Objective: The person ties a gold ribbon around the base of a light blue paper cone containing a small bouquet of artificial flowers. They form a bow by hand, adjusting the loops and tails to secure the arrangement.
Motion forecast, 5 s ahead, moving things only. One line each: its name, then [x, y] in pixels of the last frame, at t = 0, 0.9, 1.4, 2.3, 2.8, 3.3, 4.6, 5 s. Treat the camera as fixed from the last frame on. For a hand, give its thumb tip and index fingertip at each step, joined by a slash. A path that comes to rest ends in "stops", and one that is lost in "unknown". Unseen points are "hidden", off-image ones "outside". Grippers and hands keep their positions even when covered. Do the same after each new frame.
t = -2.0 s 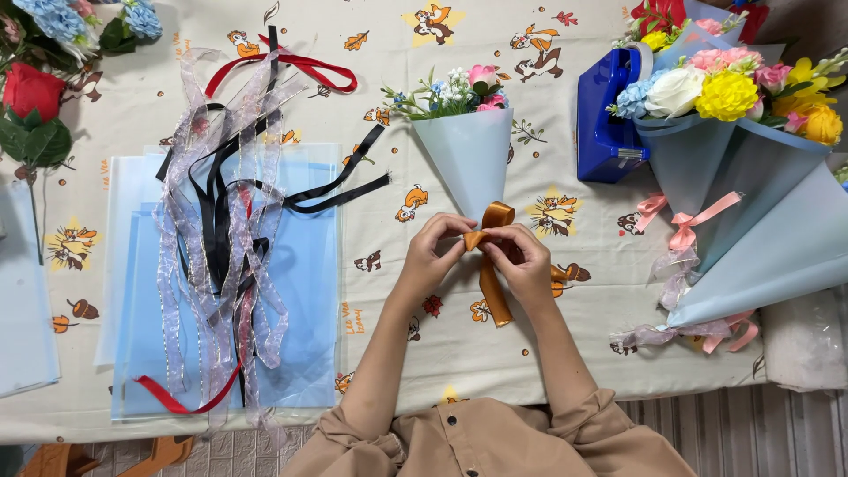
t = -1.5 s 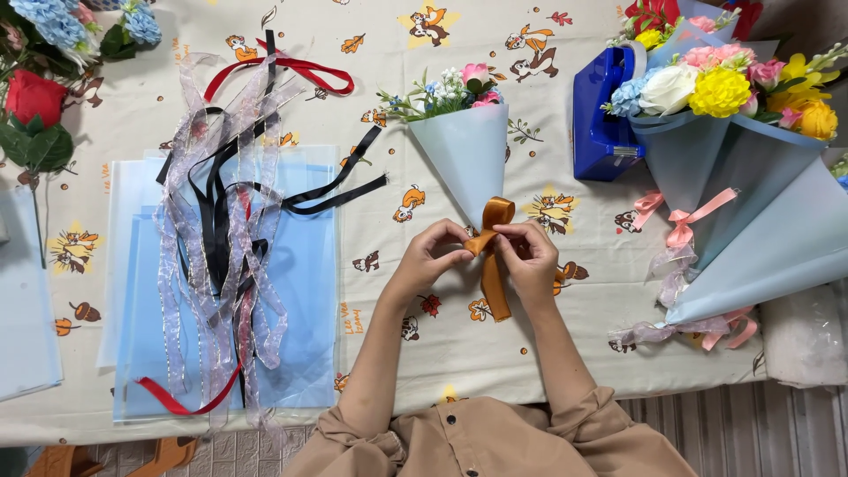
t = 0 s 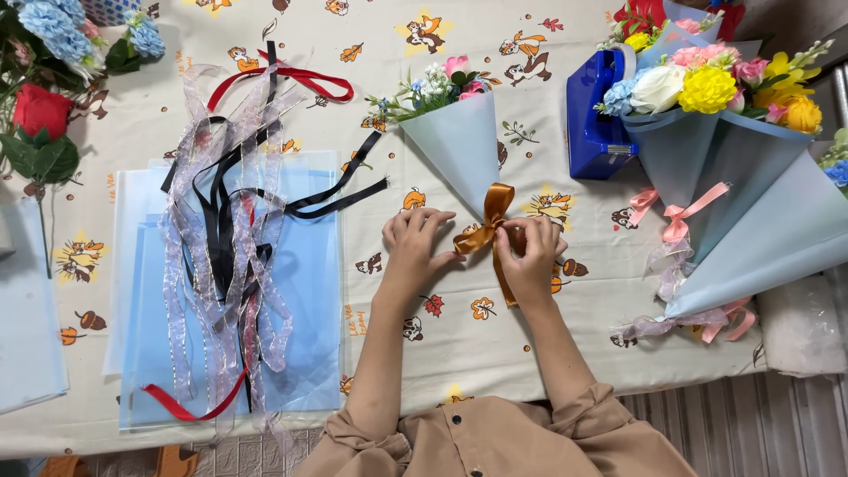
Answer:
small bouquet in light blue paper cone: [457, 136] [454, 139] [455, 145] [455, 148] [458, 137] [455, 136] [449, 101] [449, 102]
gold satin ribbon: [492, 231] [487, 233] [484, 240] [483, 241] [487, 234] [484, 232] [487, 202] [482, 202]
left hand: [460, 257]/[453, 217] [438, 231]/[441, 206] [434, 231]/[424, 203] [433, 231]/[427, 206] [435, 223]/[429, 199] [495, 264]/[480, 267] [493, 215]/[496, 212] [492, 209]/[488, 208]
right hand: [501, 231]/[508, 229] [513, 229]/[510, 223] [516, 232]/[512, 226] [519, 228]/[513, 222] [506, 228]/[507, 221] [492, 235]/[497, 229] [497, 209]/[495, 208] [507, 206]/[493, 202]

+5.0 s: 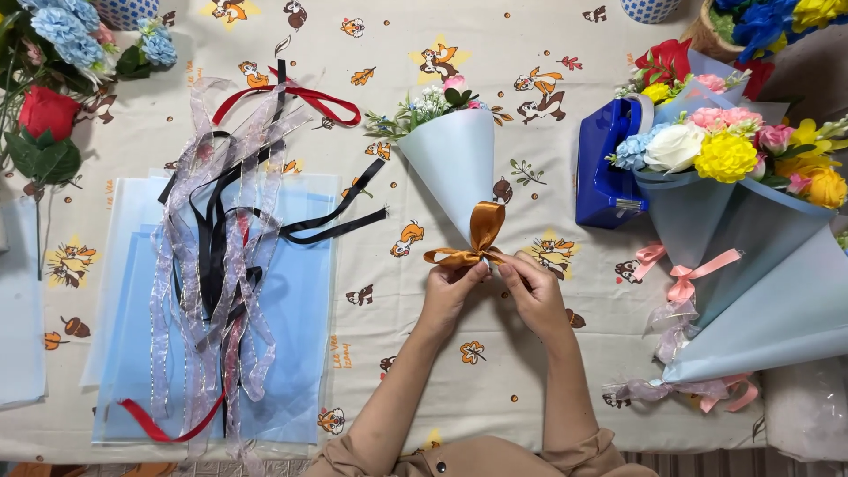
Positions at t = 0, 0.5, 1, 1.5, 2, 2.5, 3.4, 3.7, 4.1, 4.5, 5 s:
small bouquet in light blue paper cone: [453, 148] [454, 152] [450, 149] [452, 154] [453, 160] [451, 160] [451, 170] stops
gold satin ribbon: [480, 253] [484, 254] [481, 253] [481, 259] [486, 263] [485, 264] [473, 274] [479, 264] [486, 269] [486, 269] [477, 272]
left hand: [489, 262]/[485, 257] [490, 265]/[485, 262] [485, 262]/[483, 259] [489, 269]/[479, 268] [482, 275]/[484, 272] [461, 279]/[468, 267] [392, 270]/[427, 251] [489, 273]/[479, 259] [475, 261]/[473, 251] [474, 261]/[471, 245] [456, 281]/[451, 266]
right hand: [504, 263]/[490, 256] [517, 248]/[513, 243] [482, 266]/[486, 261] [494, 267]/[494, 266] [509, 256]/[505, 259] [536, 247]/[534, 248] [495, 261]/[498, 239] [495, 260]/[494, 242] [504, 258]/[499, 248] [508, 254]/[503, 249] [494, 284]/[499, 266]

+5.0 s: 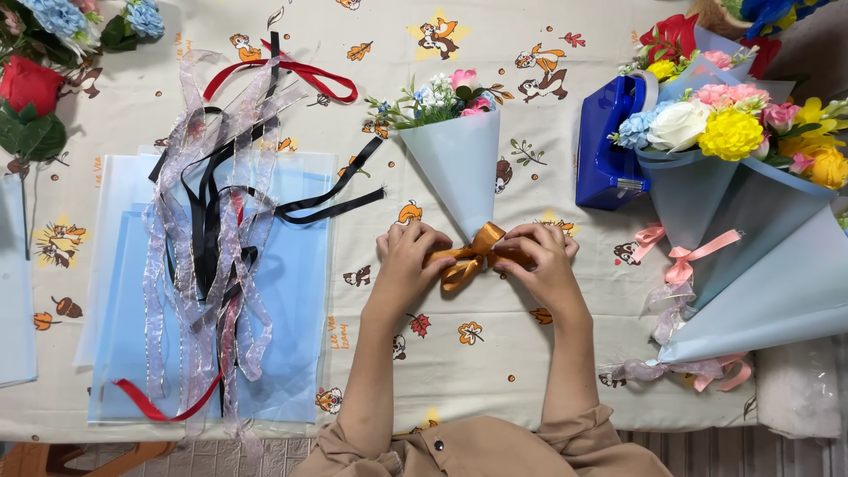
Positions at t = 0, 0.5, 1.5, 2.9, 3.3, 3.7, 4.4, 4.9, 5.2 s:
left hand: [455, 261]/[450, 246] [458, 247]/[459, 244] [493, 282]/[476, 243] [481, 263]/[476, 252] [481, 262]/[481, 250] [479, 259]/[481, 250] stops
right hand: [494, 264]/[499, 246] [487, 256]/[489, 250] [517, 236]/[510, 233] [496, 240]/[496, 238] [512, 233]/[503, 232] [499, 272]/[506, 225] [493, 249]/[499, 249] [504, 238]/[509, 245] [510, 235]/[513, 241]

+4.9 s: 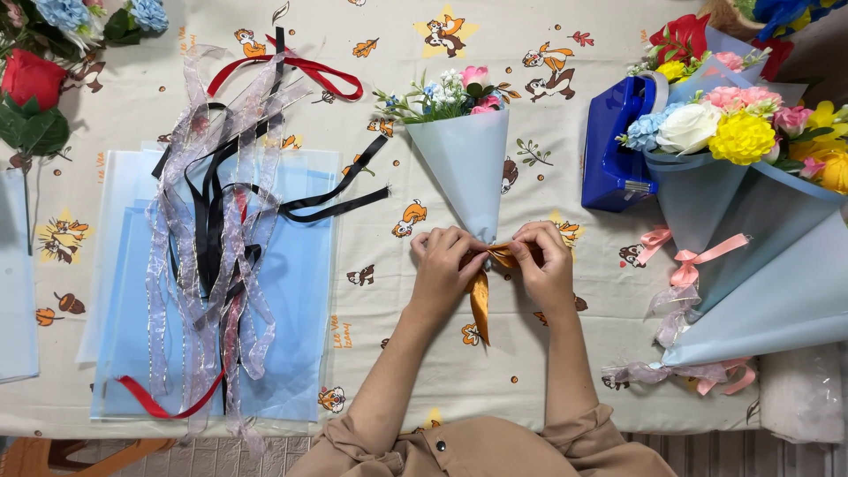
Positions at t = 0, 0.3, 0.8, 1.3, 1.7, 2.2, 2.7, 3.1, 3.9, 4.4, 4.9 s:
gold satin ribbon: [489, 254] [488, 255] [489, 253] [488, 254] [488, 251] [487, 255] [485, 258] [482, 256] [474, 257] [462, 257] [460, 265]
left hand: [488, 255]/[485, 249] [486, 255]/[483, 249] [487, 255]/[484, 249] [486, 254]/[482, 250] [487, 255]/[483, 250] [484, 260]/[480, 252] [476, 301]/[455, 268] [437, 273]/[443, 258] [424, 270]/[437, 237] [443, 261]/[435, 235] [436, 259]/[436, 243]
right hand: [511, 239]/[515, 246] [516, 236]/[520, 243] [511, 244]/[513, 242] [525, 231]/[519, 234] [528, 249]/[532, 239] [534, 268]/[537, 252] [487, 312]/[501, 293] [479, 316]/[489, 292] [487, 286]/[483, 276] [454, 266]/[452, 239] [455, 279]/[456, 271]

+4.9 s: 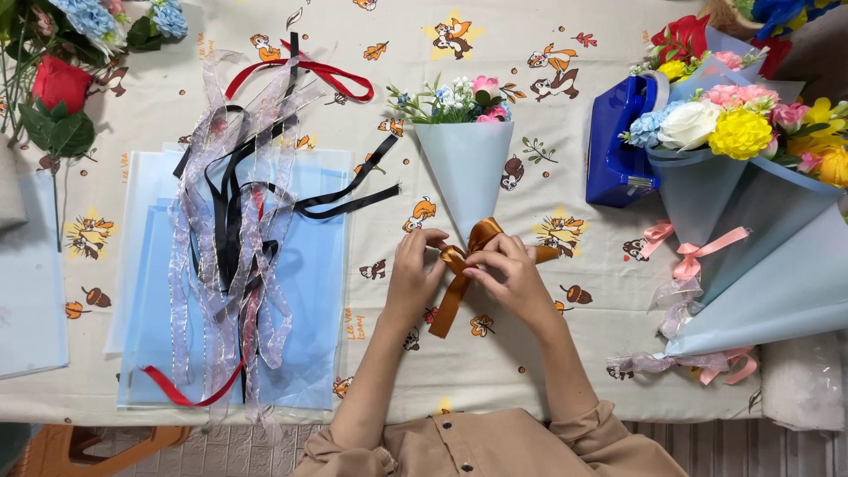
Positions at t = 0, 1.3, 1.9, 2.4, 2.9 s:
gold satin ribbon: [470, 260] [494, 258] stops
left hand: [446, 254]/[447, 238] [467, 242]/[472, 228] stops
right hand: [466, 273]/[466, 265] [518, 268]/[507, 259] [512, 261]/[507, 253] [515, 255]/[525, 256] [513, 257]/[513, 252]

